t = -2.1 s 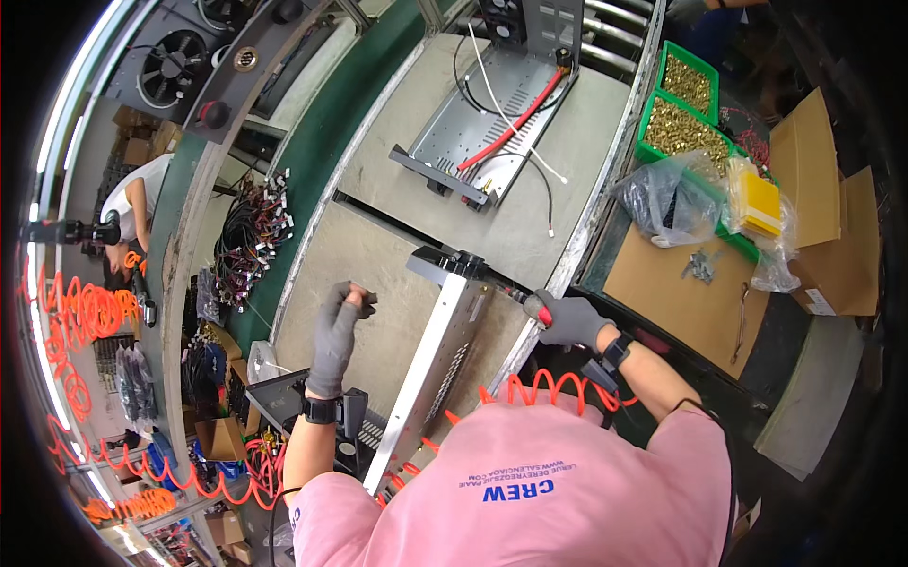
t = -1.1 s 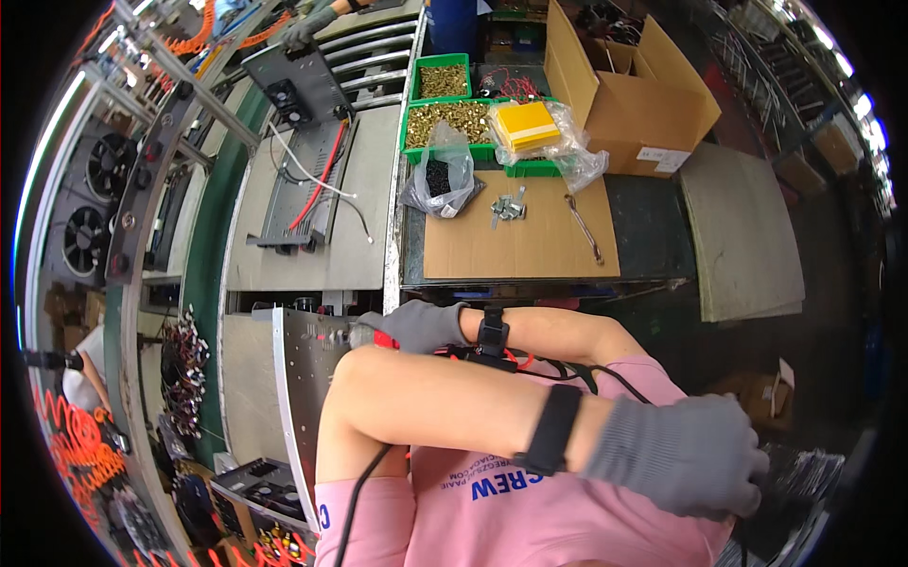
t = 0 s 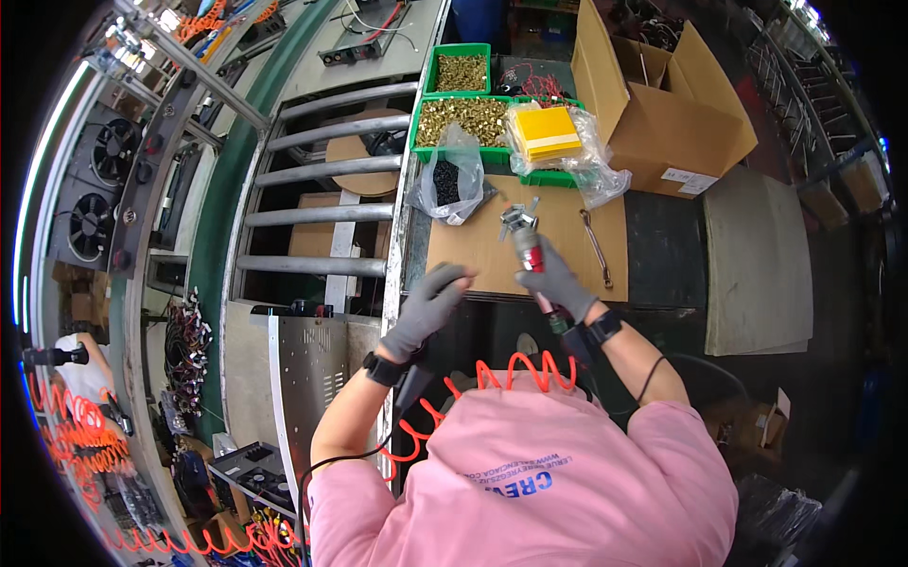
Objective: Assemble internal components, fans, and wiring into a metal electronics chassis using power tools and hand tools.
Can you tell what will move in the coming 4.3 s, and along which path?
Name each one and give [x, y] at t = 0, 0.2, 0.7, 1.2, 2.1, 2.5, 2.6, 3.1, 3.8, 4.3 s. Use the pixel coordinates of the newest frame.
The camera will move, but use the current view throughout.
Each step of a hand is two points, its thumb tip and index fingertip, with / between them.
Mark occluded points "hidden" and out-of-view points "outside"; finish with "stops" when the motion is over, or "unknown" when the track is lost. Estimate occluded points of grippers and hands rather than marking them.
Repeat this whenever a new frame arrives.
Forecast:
red and silver pneumatic screwdriver: [529, 254] [572, 244] [568, 224] [529, 221] [474, 243] [486, 241] [483, 247] [464, 270] [440, 279] [459, 287]
orange coiled air hose: [482, 376] [490, 366] [475, 360] [430, 438] [426, 419] [411, 431] [411, 435] [412, 436] [404, 443] [413, 430]
left hand: [466, 287]/[474, 279] [440, 346]/[443, 341] [400, 469]/[405, 467] [354, 491]/[355, 485] [536, 471]/[539, 463] [520, 475]/[523, 466] [518, 476]/[520, 467] [520, 485]/[522, 475] [444, 492]/[437, 485] [357, 269]/[375, 268]
right hand: [517, 277]/[525, 239] [560, 272]/[569, 234] [556, 253]/[564, 215] [523, 244]/[521, 210] [477, 277]/[467, 237] [485, 273]/[481, 240] [483, 275]/[476, 241] [469, 299]/[455, 258] [445, 308]/[428, 264] [460, 323]/[445, 266]

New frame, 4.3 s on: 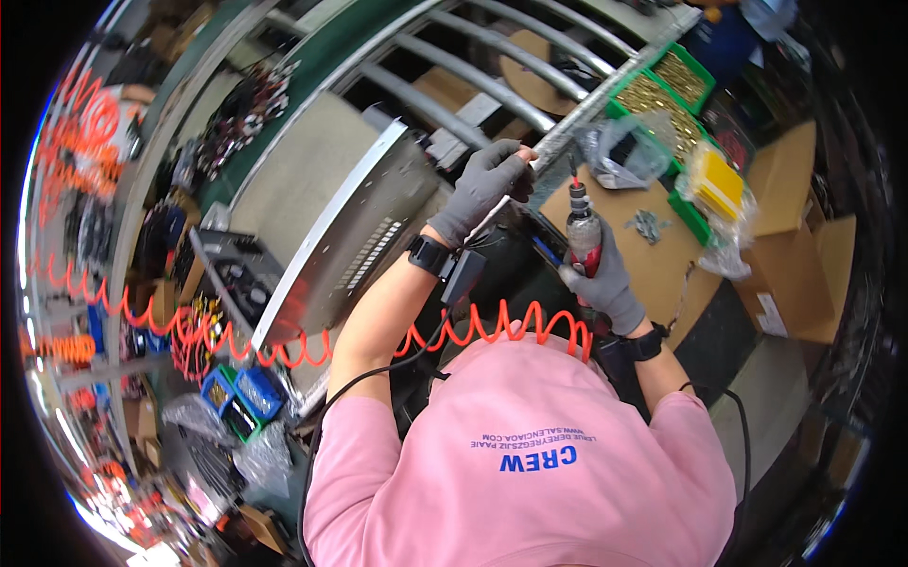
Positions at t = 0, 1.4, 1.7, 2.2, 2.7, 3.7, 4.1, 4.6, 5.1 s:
red and silver pneumatic screwdriver: [583, 238] [528, 194] [532, 187] [600, 173] [611, 185] [567, 199] [574, 200] [569, 203] [601, 214]
orange coiled air hose: [440, 330] [548, 289] [519, 287] [525, 293] [532, 294] [493, 303] [305, 363] [392, 334] [325, 353]
left hand: [524, 152]/[533, 164] [664, 435]/[665, 425] [669, 435]/[671, 429] [606, 373]/[618, 358] [616, 379]/[633, 373] [684, 369]/[698, 349] [721, 470]/[758, 469] [687, 490]/[688, 494] [659, 432]/[666, 438]
right hand: [561, 268]/[583, 212] [514, 228]/[535, 175] [518, 215]/[538, 171] [575, 188]/[608, 162] [587, 197]/[621, 173] [546, 214]/[582, 184] [553, 213]/[585, 187] [543, 218]/[568, 194] [573, 226]/[597, 207]

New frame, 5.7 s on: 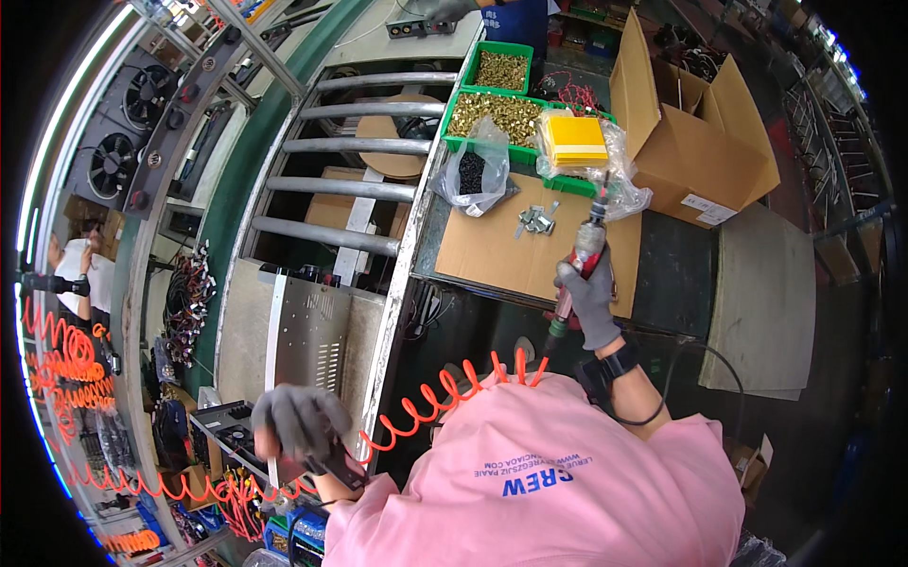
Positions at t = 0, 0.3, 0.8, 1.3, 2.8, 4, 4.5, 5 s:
red and silver pneumatic screwdriver: [589, 248] [612, 258] [693, 285] [632, 250] [573, 311] [556, 304] [547, 290] [540, 285]
orange coiled air hose: [411, 411] [454, 393] [496, 379] [513, 380] [464, 368] [458, 375] [449, 381] [450, 386]
clear plastic bag of black screws: [475, 172] [475, 172] [475, 172] [475, 172] [475, 177] [490, 173] [487, 191] [489, 188]
left hand: [261, 458]/[276, 449] [479, 300]/[486, 296] [523, 235]/[513, 231] [504, 226]/[503, 230] [478, 203]/[476, 203] [467, 187]/[464, 203] [458, 240]/[466, 236] [480, 210]/[491, 204]
right hand: [559, 268]/[579, 242] [587, 276]/[607, 248] [653, 297]/[684, 266] [630, 270]/[643, 229] [562, 337]/[582, 285] [549, 331]/[561, 279] [540, 318]/[551, 268] [534, 314]/[543, 264]

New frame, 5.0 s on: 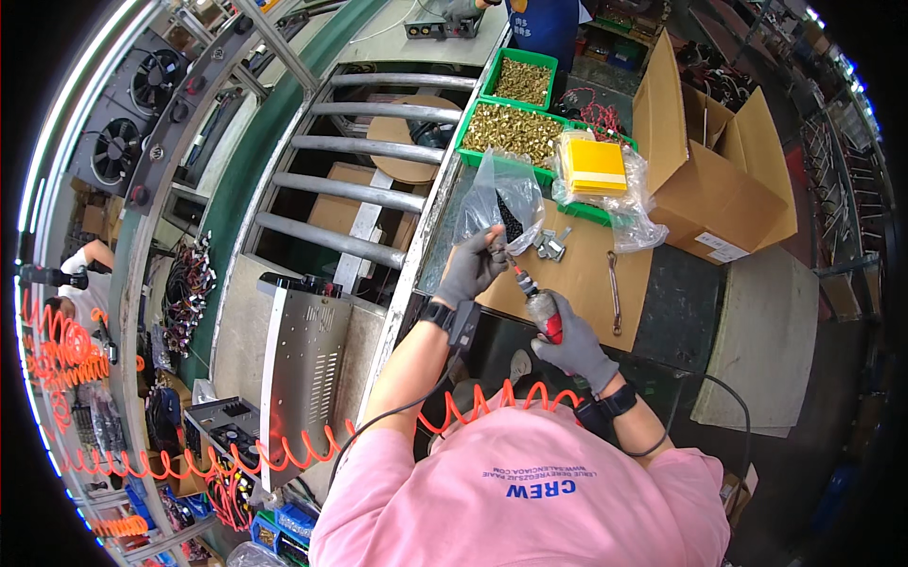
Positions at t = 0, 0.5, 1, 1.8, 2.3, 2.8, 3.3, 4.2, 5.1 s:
red and silver pneumatic screwdriver: [545, 315] [563, 320] [520, 323] [478, 347] [432, 377] [395, 394] [372, 397] [361, 415] [355, 416]
orange coiled air hose: [445, 408] [422, 418] [348, 438] [354, 449] [325, 458] [308, 458] [324, 463] stops
small black screw: hidden hidden [464, 271] [408, 324] [365, 360] [335, 380] [317, 378] [304, 394] [304, 395]
left hand: [490, 231]/[502, 225] [463, 245]/[472, 248] [455, 271]/[461, 262] [391, 327]/[398, 317] [347, 359]/[354, 352] [316, 382]/[321, 372] [276, 410]/[280, 395] [276, 397]/[288, 392] [281, 398]/[294, 393]
right hand: [536, 344]/[549, 292] [552, 349]/[570, 301] [520, 351]/[523, 299] [489, 374]/[470, 322] [446, 402]/[420, 352] [411, 419]/[385, 372] [384, 423]/[361, 375] [372, 436]/[354, 394] [367, 440]/[350, 397]

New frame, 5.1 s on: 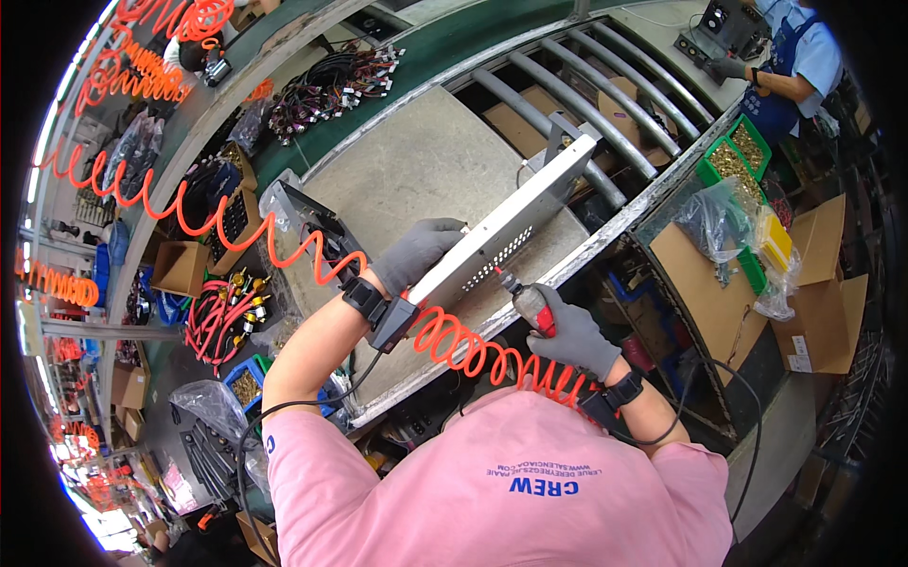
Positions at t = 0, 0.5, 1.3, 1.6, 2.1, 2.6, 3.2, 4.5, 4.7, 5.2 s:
red and silver pneumatic screwdriver: [533, 308] [534, 305] [535, 310] [535, 307] [536, 305] [535, 305] [570, 315] [730, 380] [725, 365] [715, 347]
orange coiled air hose: [444, 337] [447, 337] [448, 341] [449, 336] [449, 334] [447, 336] [449, 330] [623, 366] [623, 359] [622, 336]
vented metal chassis: [487, 241] [487, 241] [488, 247] [487, 240] [487, 240] [487, 240] [495, 217] stops
clear plastic bag of black screws: [715, 220] [715, 220] [715, 220] [715, 220] [715, 220] [715, 220] [715, 220] [694, 219] [693, 220] [705, 218]
left hand: [466, 238]/[474, 245] [470, 234]/[477, 245] [471, 241]/[476, 249] [472, 240]/[476, 245] [472, 239]/[477, 241] [474, 242]/[479, 242] [462, 198]/[460, 197] [682, 238]/[679, 237] [689, 232]/[680, 229] [706, 238]/[699, 236]
right hand: [532, 339]/[538, 285] [532, 337]/[540, 285] [533, 340]/[539, 292] [535, 336]/[540, 289] [535, 336]/[541, 287] [535, 335]/[542, 284] [569, 344]/[575, 298] [717, 387]/[739, 373] [711, 374]/[733, 358] [701, 356]/[724, 338]

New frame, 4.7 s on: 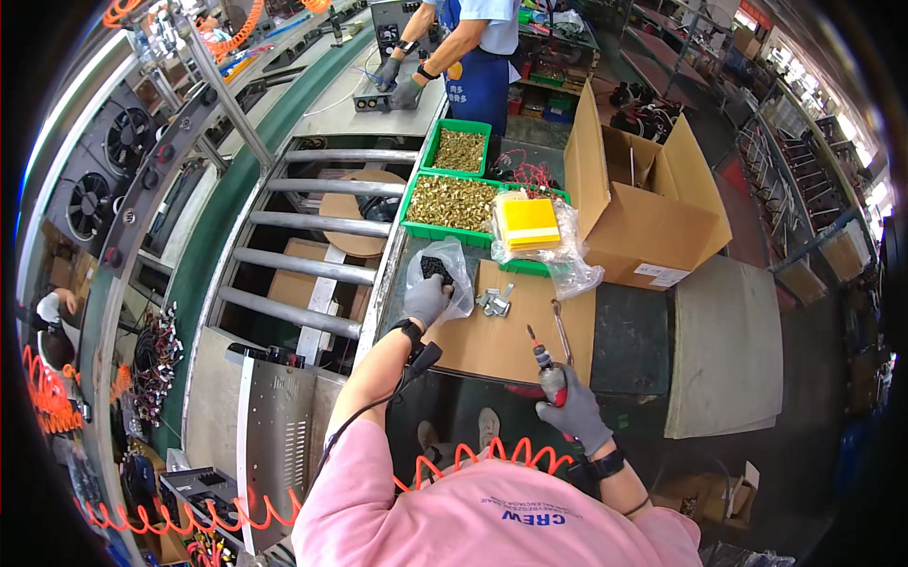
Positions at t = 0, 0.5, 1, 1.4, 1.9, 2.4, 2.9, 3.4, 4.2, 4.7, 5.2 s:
red and silver pneumatic screwdriver: [553, 384] [521, 385] [502, 371] [503, 371] [507, 370] [537, 365] [571, 385] [578, 388] [444, 407] [361, 485] [335, 507]
orange coiled air hose: [426, 468] [403, 457] [389, 454] [388, 451] [391, 448] [396, 447] [450, 437] [467, 444] [307, 518] [270, 528] [288, 531]
small black screw: hidden hidden [472, 315] [474, 314] [481, 312] [519, 296] [560, 313] [565, 323] [377, 384] [296, 475] [284, 497]
small metal clip: hidden hidden hidden hidden hidden hidden hidden hidden [351, 383] [269, 484] hidden
left hand: [446, 285]/[439, 289] [457, 282]/[454, 283] [464, 303]/[476, 305] [462, 305]/[473, 309] [472, 307]/[484, 305] [482, 309]/[487, 307] [505, 305]/[498, 295] [504, 287]/[495, 283] [350, 384]/[359, 377] [270, 486]/[276, 477] [238, 504]/[233, 498]
right hand: [540, 407]/[561, 367] [509, 407]/[528, 367] [491, 393]/[511, 351] [492, 393]/[510, 351] [497, 391]/[514, 350] [520, 384]/[542, 349] [554, 402]/[581, 368] [563, 405]/[588, 371] [452, 431]/[435, 385] [379, 504]/[350, 467] [351, 526]/[326, 490]

